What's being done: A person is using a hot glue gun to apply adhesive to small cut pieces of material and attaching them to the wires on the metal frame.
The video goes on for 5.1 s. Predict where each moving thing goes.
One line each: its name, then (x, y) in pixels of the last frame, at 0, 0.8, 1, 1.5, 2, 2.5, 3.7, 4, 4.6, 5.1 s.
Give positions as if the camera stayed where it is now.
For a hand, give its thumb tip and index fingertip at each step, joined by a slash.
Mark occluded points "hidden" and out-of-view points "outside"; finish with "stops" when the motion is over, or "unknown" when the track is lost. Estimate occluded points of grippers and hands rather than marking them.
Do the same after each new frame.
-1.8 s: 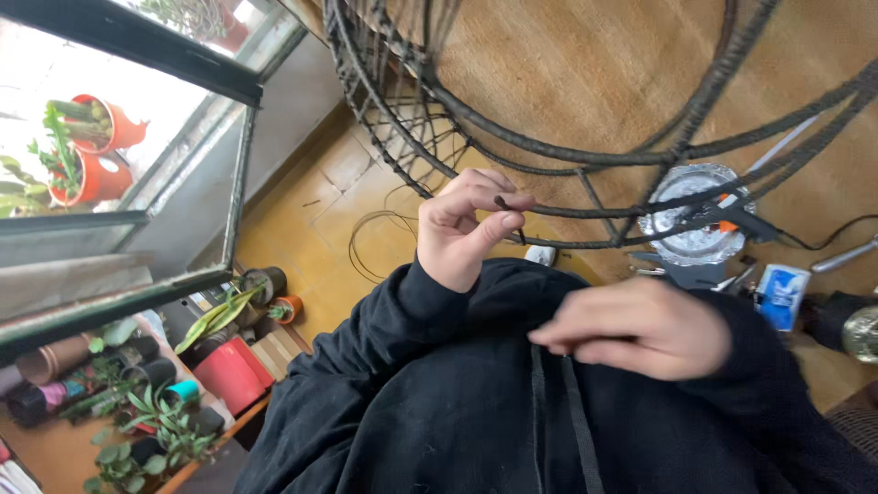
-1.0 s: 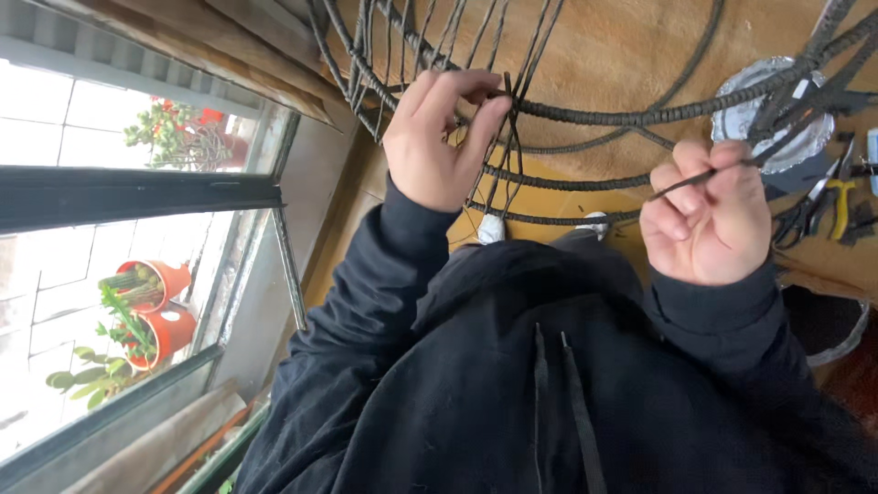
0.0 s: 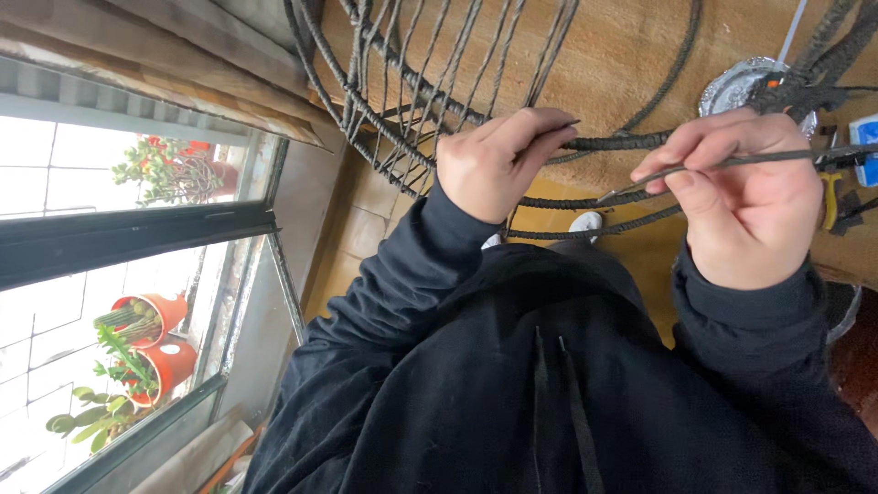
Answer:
yellow-handled pliers: (830, 188) (830, 188) (830, 188) (830, 188) (830, 188) (830, 188) (830, 188) (829, 169) (781, 266) (654, 271)
thin black wrapped cord: (672, 172) (629, 163) (618, 160) (604, 154) (601, 152) (593, 152) (623, 194) (635, 202) (629, 211) (632, 230)
left hand: (566, 128)/(564, 118) (581, 185)/(579, 175) (583, 186)/(580, 176) (583, 185)/(579, 175) (580, 182)/(578, 180) (579, 183)/(573, 188) (612, 210)/(615, 207) (630, 205)/(630, 207) (619, 221)/(613, 220) (623, 231)/(623, 224)
right hand: (673, 165)/(701, 164) (645, 149)/(658, 146) (632, 145)/(654, 136) (629, 129)/(621, 137) (621, 129)/(634, 119) (608, 127)/(601, 129) (786, 205)/(831, 195) (791, 197)/(831, 193) (758, 289)/(742, 265) (648, 303)/(654, 255)

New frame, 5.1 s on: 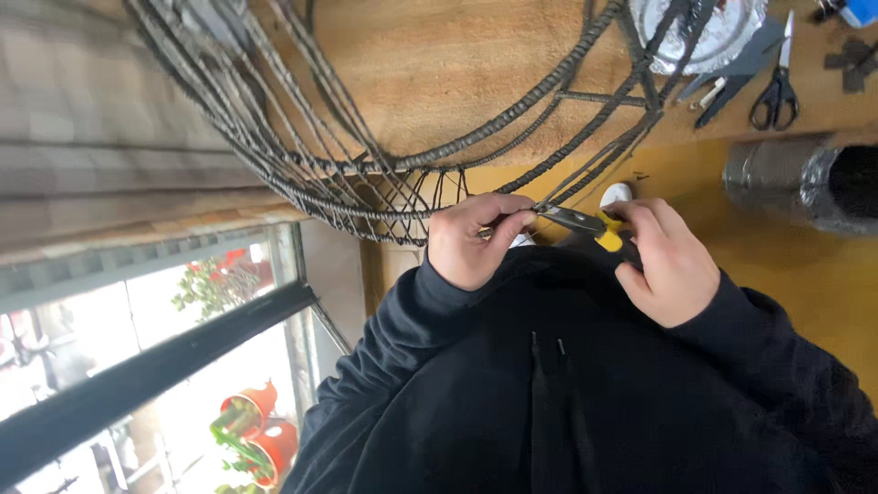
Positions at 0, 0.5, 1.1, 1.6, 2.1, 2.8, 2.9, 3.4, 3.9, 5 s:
yellow-handled pliers: (601, 231) (588, 218) (602, 212) (579, 215) (582, 208) (750, 163) (785, 141) (806, 48) (801, 60) (801, 60)
gray stapler: (733, 73) (733, 73) (733, 73) (733, 73) (733, 73) (733, 73) (733, 73) (733, 73) (757, 43) (662, 198)
thin black wrapped cord: (540, 206) (540, 196) (509, 228) (532, 218) (546, 207) (537, 197) (541, 184) (582, 151) (580, 157) (468, 240)
left hand: (533, 210)/(531, 204) (534, 206)/(529, 205) (412, 214)/(434, 238) (528, 211)/(532, 221) (546, 209)/(538, 208) (526, 184)/(535, 189) (529, 179)/(534, 186) (551, 175)/(569, 155) (584, 176)/(529, 145) (491, 273)/(469, 197)
right hand: (627, 259)/(610, 210) (611, 222)/(600, 213) (627, 236)/(612, 203) (594, 235)/(588, 201) (607, 230)/(599, 196) (723, 203)/(736, 184) (754, 176)/(776, 170) (775, 94)/(830, 48) (673, 89)/(757, 22) (620, 262)/(593, 214)

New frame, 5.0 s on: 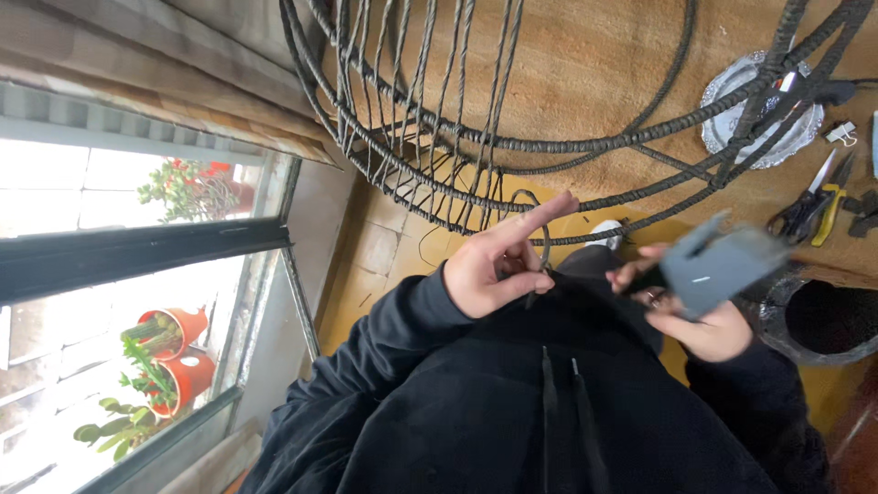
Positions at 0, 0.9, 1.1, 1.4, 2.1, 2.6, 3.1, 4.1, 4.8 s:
gray stapler: (713, 268) (582, 284) (581, 285) (583, 282) (578, 281) (568, 277) (623, 265) (719, 200) (699, 177)
thin black wrapped cord: (545, 240) (516, 225) (522, 227) (522, 225) (520, 222) (513, 220) (513, 253) hidden hidden
left hand: (553, 280)/(565, 200) (541, 300)/(545, 231) (536, 299)/(548, 231) (539, 296)/(549, 228) (529, 293)/(549, 228) (537, 297)/(538, 219) (515, 289)/(542, 217) (789, 325)/(791, 297) (862, 318)/(867, 300)
right hand: (647, 312)/(641, 259) (603, 302)/(582, 261) (598, 302)/(584, 260) (593, 302)/(583, 259) (586, 302)/(580, 256) (573, 298)/(566, 249) (611, 291)/(617, 246) (713, 232)/(749, 206) (781, 219)/(842, 196)

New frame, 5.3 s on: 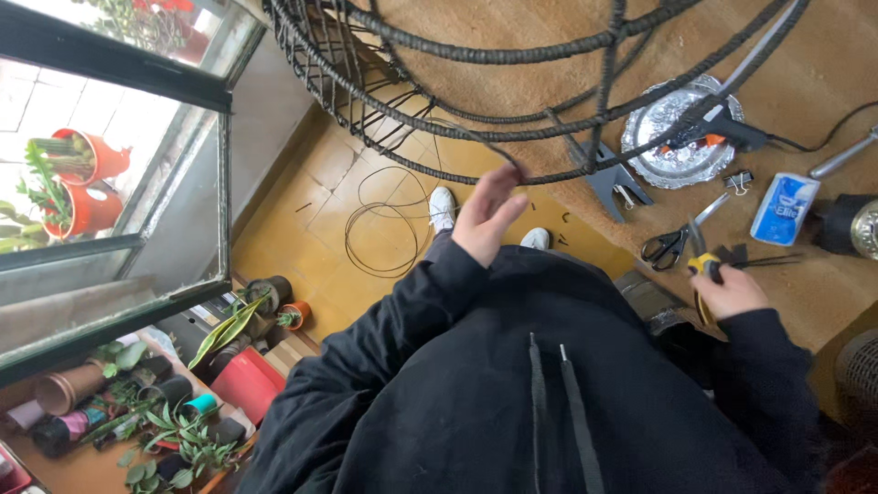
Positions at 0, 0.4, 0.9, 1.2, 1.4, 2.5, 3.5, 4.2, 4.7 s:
yellow-handled pliers: (705, 262) (552, 219) (479, 192) (483, 187) (476, 188) (486, 193) (505, 170) (537, 180) (464, 164)
thin black wrapped cord: (505, 159) (455, 171) (428, 164) (436, 159) (435, 159) (425, 148) (433, 115) (461, 158) (457, 165)
left hand: (524, 201)/(521, 169) (444, 188)/(460, 171) (408, 183)/(419, 177) (413, 179)/(422, 173) (414, 179)/(423, 183) (413, 157)/(407, 165) (452, 182)/(451, 152) (447, 176)/(456, 157) (455, 176)/(459, 165)
right hand: (692, 276)/(709, 277) (562, 242)/(553, 205) (513, 221)/(486, 182) (510, 202)/(491, 181) (513, 216)/(489, 177) (516, 216)/(500, 193) (520, 200)/(521, 156) (543, 207)/(544, 178) (453, 161)/(452, 155)

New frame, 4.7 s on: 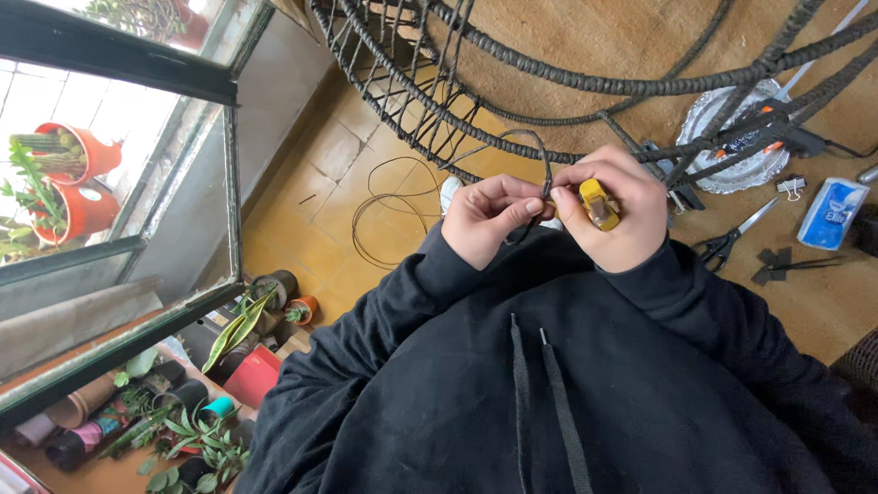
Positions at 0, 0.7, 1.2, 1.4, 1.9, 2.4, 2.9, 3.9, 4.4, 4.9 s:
yellow-handled pliers: (597, 203) (590, 201) (642, 177) (616, 196) (634, 202) (622, 179) (624, 216) (785, 336) (797, 374) (807, 362)
thin black wrapped cord: (547, 187) (556, 191) (543, 185) (548, 183) (556, 179) (562, 188) (568, 195) (519, 189) stops
left hand: (551, 201)/(551, 188) (556, 205)/(555, 200) (546, 198)/(552, 185) (553, 197)/(563, 172) (538, 159)/(559, 145) (544, 150)/(551, 161) (566, 187)/(569, 154) (786, 262)/(776, 256) (757, 260)/(765, 255) (776, 271)/(782, 270)
right hand: (554, 187)/(556, 181) (566, 180)/(564, 187) (611, 171)/(604, 180) (574, 190)/(581, 199) (572, 196)/(584, 189) (571, 200)/(577, 202) (587, 186)/(598, 192) (761, 342)/(776, 340) (777, 384)/(793, 383) (788, 373)/(801, 367)

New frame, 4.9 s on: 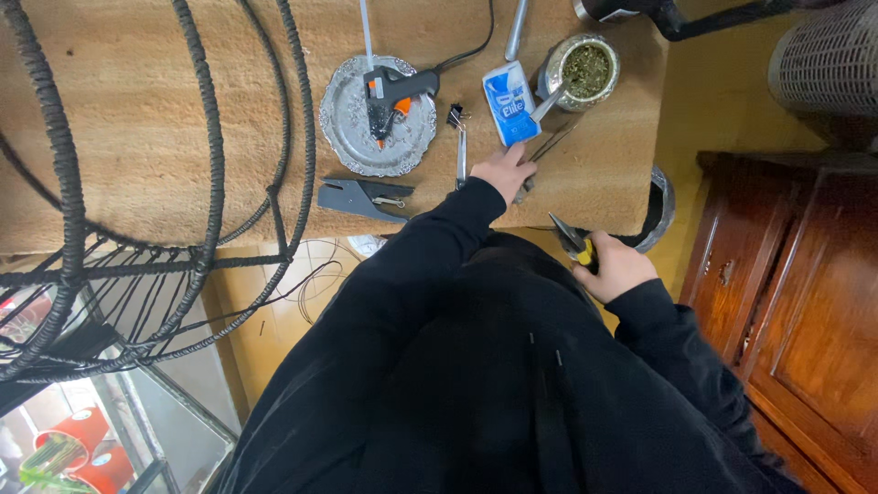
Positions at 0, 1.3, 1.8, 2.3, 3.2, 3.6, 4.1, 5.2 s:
yellow-handled pliers: (580, 248) hidden hidden (530, 183) stops
black and orange hot glue gun: (386, 91) (376, 101) (396, 134) (374, 172) (348, 213) (353, 199) (353, 178) (203, 281)
thin black wrapped cord: (316, 272) (316, 272) (316, 272) (316, 272) (316, 272) (316, 272) (316, 272) (335, 242)
small dark piece of material: (527, 182) (345, 241) (332, 248) (335, 273) (341, 270) (341, 271) (344, 265) (181, 386)
left hand: (523, 176)/(524, 174) (345, 243)/(356, 248) (326, 251)/(338, 250) (327, 270)/(334, 291) (327, 267)/(346, 277) (327, 265)/(344, 273) (333, 265)/(346, 265) (169, 388)/(188, 384)
right hand: (573, 269)/(590, 249) (406, 87)/(388, 70) (434, 143)/(414, 114) (419, 219)/(427, 154) (394, 204)/(406, 190) (396, 191)/(414, 172) (391, 184)/(403, 150) (203, 354)/(208, 347)

